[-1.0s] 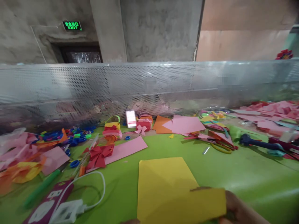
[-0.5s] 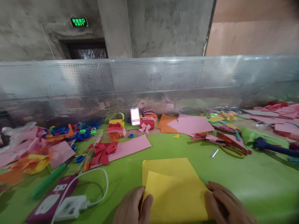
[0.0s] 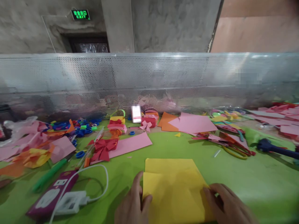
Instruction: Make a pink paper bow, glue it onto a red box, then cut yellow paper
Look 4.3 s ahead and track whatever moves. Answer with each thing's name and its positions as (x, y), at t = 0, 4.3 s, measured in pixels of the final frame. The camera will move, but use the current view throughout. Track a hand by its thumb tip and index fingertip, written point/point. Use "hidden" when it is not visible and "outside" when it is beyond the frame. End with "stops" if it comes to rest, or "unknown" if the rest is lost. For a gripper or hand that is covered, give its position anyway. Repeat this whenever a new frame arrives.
yellow paper sheet: (174, 190) (158, 187)
left hand: (141, 195)/(139, 175) (128, 204)/(143, 193)
right hand: (203, 190)/(206, 197) (190, 185)/(184, 184)

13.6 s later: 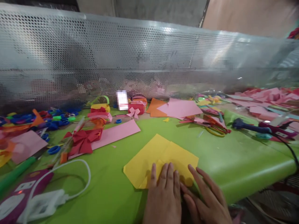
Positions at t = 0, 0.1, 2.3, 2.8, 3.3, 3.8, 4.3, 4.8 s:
yellow paper sheet: (160, 163) (159, 164) (155, 179) (158, 185) (156, 172) (159, 172) stops
right hand: (188, 194)/(180, 183) (188, 194)/(180, 183) (185, 194)/(176, 185) (189, 199)/(182, 192) (189, 179)/(178, 173) (185, 178)/(186, 185) (188, 178)/(188, 190) (194, 200)/(187, 187)

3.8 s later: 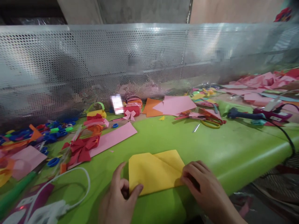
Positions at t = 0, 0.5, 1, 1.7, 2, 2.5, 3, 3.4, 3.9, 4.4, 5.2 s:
yellow paper sheet: (156, 172) (154, 172) (156, 173) (155, 172) (150, 172) (146, 175) (145, 173) (144, 170) (145, 172) (145, 173) (150, 176)
thin metal cutter blade: (197, 128) (197, 128) (197, 128) (197, 128) (197, 128) (195, 135) (200, 146) (217, 142) (226, 154) (228, 158) (187, 169)
left hand: (137, 180)/(123, 164) (188, 198)/(179, 167) (184, 202)/(178, 166) (181, 190)/(185, 167) (179, 206)/(178, 170) (179, 209)/(177, 173) (177, 202)/(175, 169) (174, 200)/(176, 168) (176, 200)/(175, 167) (176, 200)/(175, 168) (182, 216)/(168, 184)
right hand: (182, 174)/(184, 181) (184, 174)/(186, 186) (192, 195)/(185, 183) (189, 193)/(182, 181) (211, 185)/(203, 174) (192, 151)/(189, 142) (196, 165)/(191, 151) (219, 165)/(209, 152) (233, 176)/(224, 172) (242, 180)/(229, 173) (197, 173)/(203, 181)

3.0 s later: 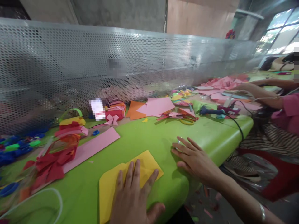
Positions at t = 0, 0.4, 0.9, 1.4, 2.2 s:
yellow paper sheet: (128, 180) (127, 178) (128, 180) (128, 181) (134, 183)
thin metal cutter blade: (178, 144) (192, 139) (198, 148) (200, 151) (167, 168)
left hand: (160, 204)/(158, 171) (158, 202)/(158, 170) (160, 202)/(157, 169) (160, 202)/(157, 170) (164, 216)/(151, 187)
right hand: (176, 163)/(172, 150) (195, 159)/(187, 149) (205, 167)/(198, 165) (211, 169)/(201, 165) (176, 170)/(181, 177)

